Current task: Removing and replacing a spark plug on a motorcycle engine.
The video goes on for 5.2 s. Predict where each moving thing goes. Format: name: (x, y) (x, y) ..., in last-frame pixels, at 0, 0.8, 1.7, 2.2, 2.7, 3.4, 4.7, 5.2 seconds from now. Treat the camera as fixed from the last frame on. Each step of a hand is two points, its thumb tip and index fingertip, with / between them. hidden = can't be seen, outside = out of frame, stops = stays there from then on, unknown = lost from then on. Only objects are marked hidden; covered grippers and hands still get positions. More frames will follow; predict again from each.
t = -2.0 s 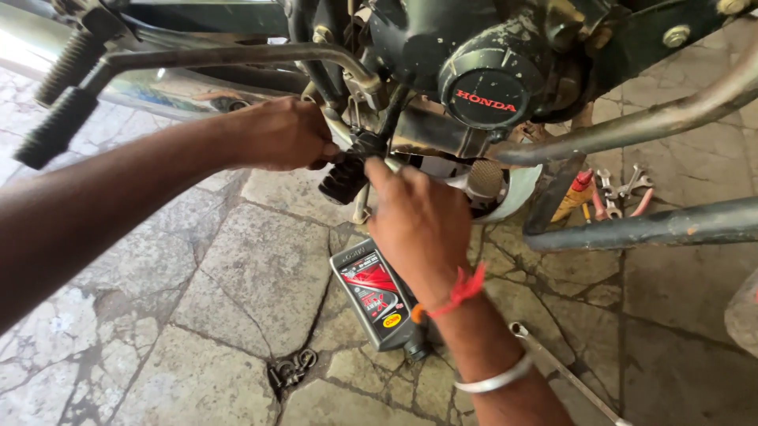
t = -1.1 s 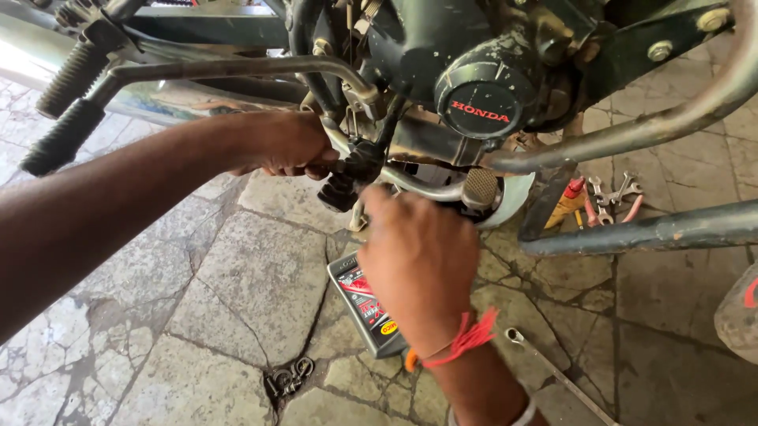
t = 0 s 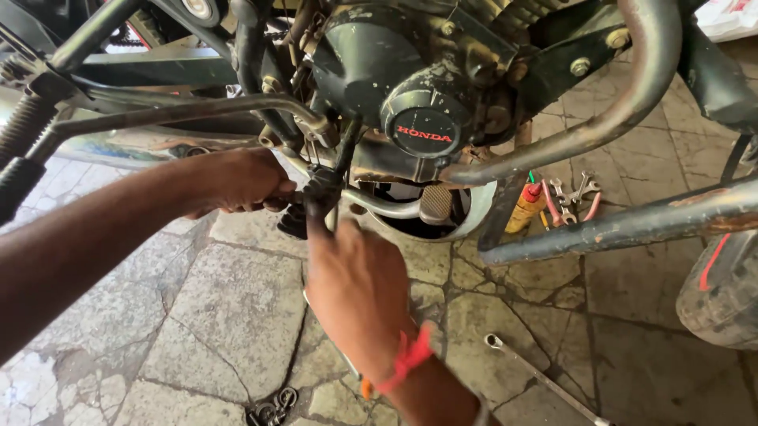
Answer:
thin steel wire brush: (334, 215) (352, 200) hidden hidden hidden hidden (337, 218) hidden
left hand: (295, 184)/(270, 210) (276, 213)/(277, 214) (259, 212)/(282, 203) (280, 210)/(272, 207) (282, 204)/(266, 209) (284, 194)/(266, 197) (278, 193)/(275, 201) (302, 210)/(271, 197)
right hand: (334, 250)/(318, 200) (367, 215)/(358, 190) (334, 202)/(312, 169) (323, 231)/(312, 197) (329, 240)/(320, 232) (326, 224)/(311, 194) (337, 251)/(315, 214) (339, 254)/(325, 226)

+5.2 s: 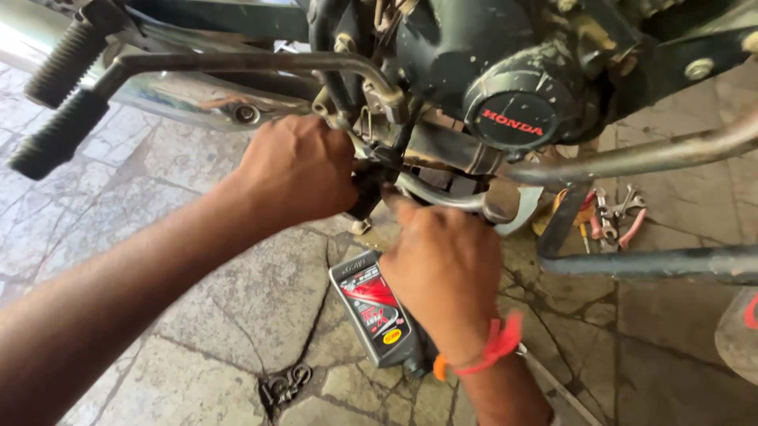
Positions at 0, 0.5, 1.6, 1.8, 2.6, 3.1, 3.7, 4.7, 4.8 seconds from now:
spark plug: hidden hidden (367, 167) (362, 166) (373, 166) (382, 166) (374, 141) stops
thin steel wire brush: hidden hidden (403, 166) (400, 166) (427, 139) (403, 169) (412, 163) (409, 160) (409, 152)
left hand: (362, 182)/(328, 164) (364, 182)/(346, 174) (358, 180)/(332, 181) (351, 182)/(330, 180) (374, 183)/(370, 172) (362, 181)/(362, 180) (360, 156)/(345, 163) (340, 159)/(345, 155) (345, 162)/(348, 156)
right hand: (403, 237)/(390, 204) (414, 217)/(395, 182) (413, 181)/(414, 158) (409, 177)/(408, 165) (406, 166)/(397, 158) (433, 192)/(415, 175) (426, 163)/(418, 178) (438, 170)/(420, 165) (432, 163)/(420, 163)

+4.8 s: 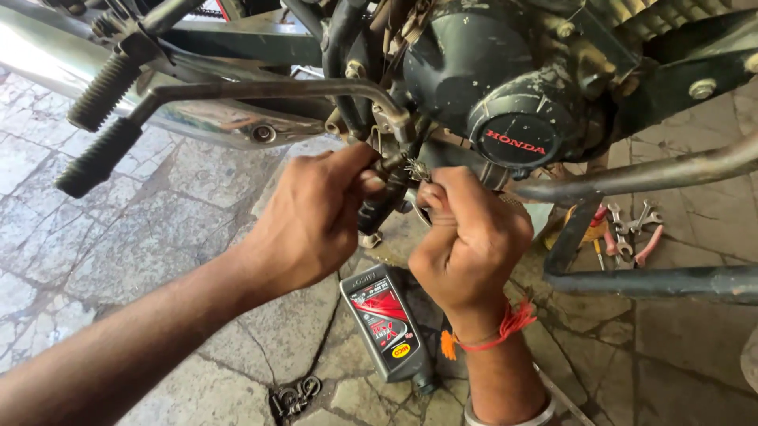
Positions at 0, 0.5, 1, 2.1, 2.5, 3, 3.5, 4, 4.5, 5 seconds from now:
spark plug: (388, 163) (400, 180) (386, 172) (391, 183) (385, 196) (372, 212) (387, 195) (394, 190) (400, 184) (405, 193)
thin steel wire brush: (419, 173) (427, 182) (417, 176) (416, 183) (407, 193) (392, 217) (408, 194) (455, 171) (431, 181) (432, 190)
left hand: (359, 183)/(361, 177) (368, 197)/(366, 197) (368, 183)/(358, 194) (365, 178)/(359, 184) (361, 179)/(358, 183) (321, 194)/(352, 210) (344, 183)/(351, 195) (388, 249)/(409, 238) (397, 202)/(385, 205) (402, 209)/(391, 203)
right hand: (442, 183)/(431, 183) (460, 205)/(439, 193) (441, 179)/(433, 176) (432, 192)/(425, 186) (420, 197)/(413, 192) (408, 223)/(406, 207) (414, 209)/(407, 200) (460, 179)/(462, 166) (449, 193)/(453, 183) (444, 197)/(453, 188)

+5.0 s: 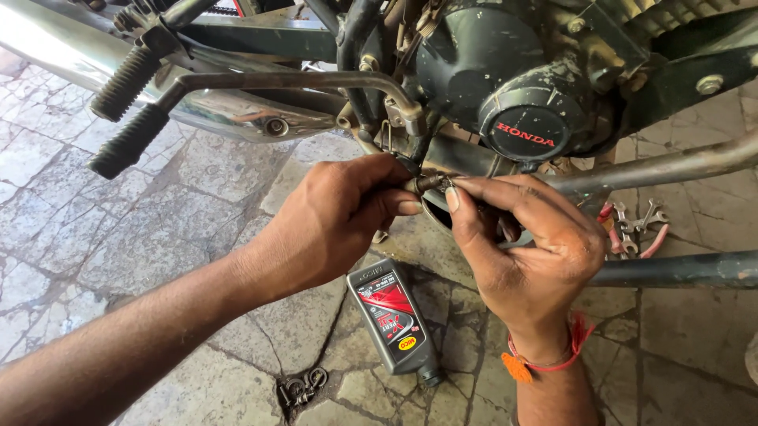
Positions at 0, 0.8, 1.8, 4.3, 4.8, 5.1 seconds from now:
spark plug: (419, 185) (413, 202) (429, 206) hidden hidden outside
thin steel wire brush: (448, 181) (431, 205) hidden hidden hidden hidden
left hand: (417, 200)/(404, 195) (362, 200)/(378, 205) (405, 199)/(377, 202) (622, 324)/(645, 322) (629, 262)/(634, 257) outside/(676, 18)
right hand: (459, 189)/(468, 179) (433, 214)/(444, 199) (455, 209)/(441, 228) unknown

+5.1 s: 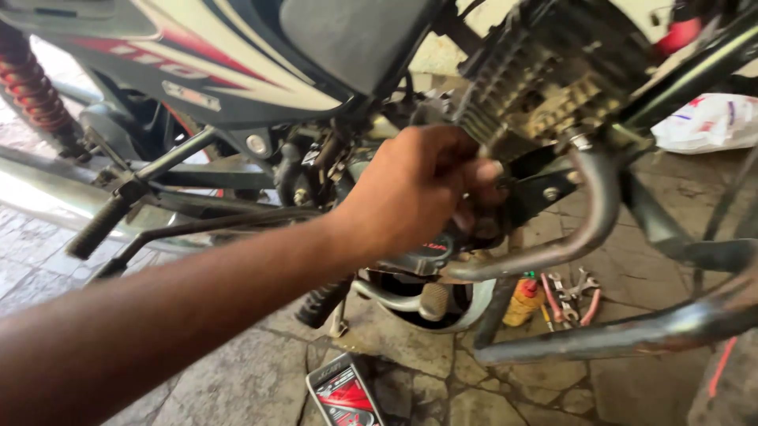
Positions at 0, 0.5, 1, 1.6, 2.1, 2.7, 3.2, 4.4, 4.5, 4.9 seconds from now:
spark plug: (491, 151) (496, 96) (422, 203) (400, 237) (370, 253) (367, 347) (377, 354) (383, 348) (385, 347) (390, 344)
left hand: (494, 164)/(486, 172) (503, 116)/(485, 111) (418, 218)/(403, 214) (387, 253)/(378, 241) (362, 265)/(351, 256) (359, 359)/(358, 345) (370, 372)/(369, 352) (378, 364)/(372, 343) (380, 363)/(374, 342) (384, 360)/(379, 339)

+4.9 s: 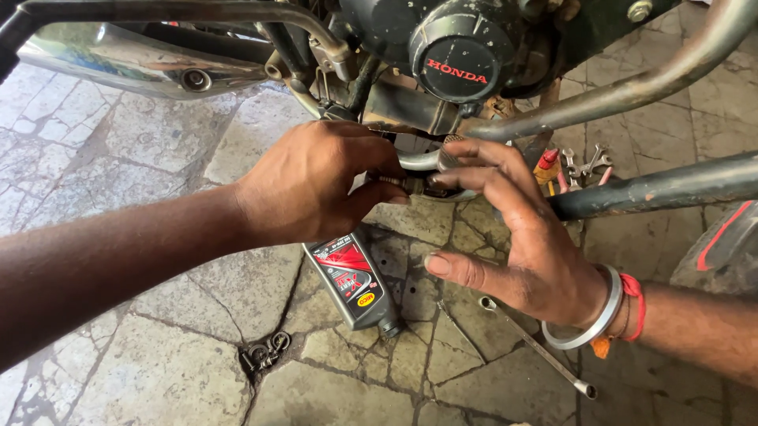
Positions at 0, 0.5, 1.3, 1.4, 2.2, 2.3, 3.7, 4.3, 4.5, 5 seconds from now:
spark plug: (405, 185) (395, 176) (412, 154) (416, 125) outside outside outside outside outside outside
left hand: (397, 201)/(392, 179) (393, 192)/(385, 173) (404, 167)/(390, 158) (413, 139)/(397, 133) outside outside outside (420, 151)/(379, 146) stops
right hand: (436, 271)/(443, 183) (450, 331)/(455, 275) (645, 353)/(668, 304) (646, 382)/(664, 348) (714, 375)/(703, 348) (724, 359)/(710, 335) outside outside outside outside

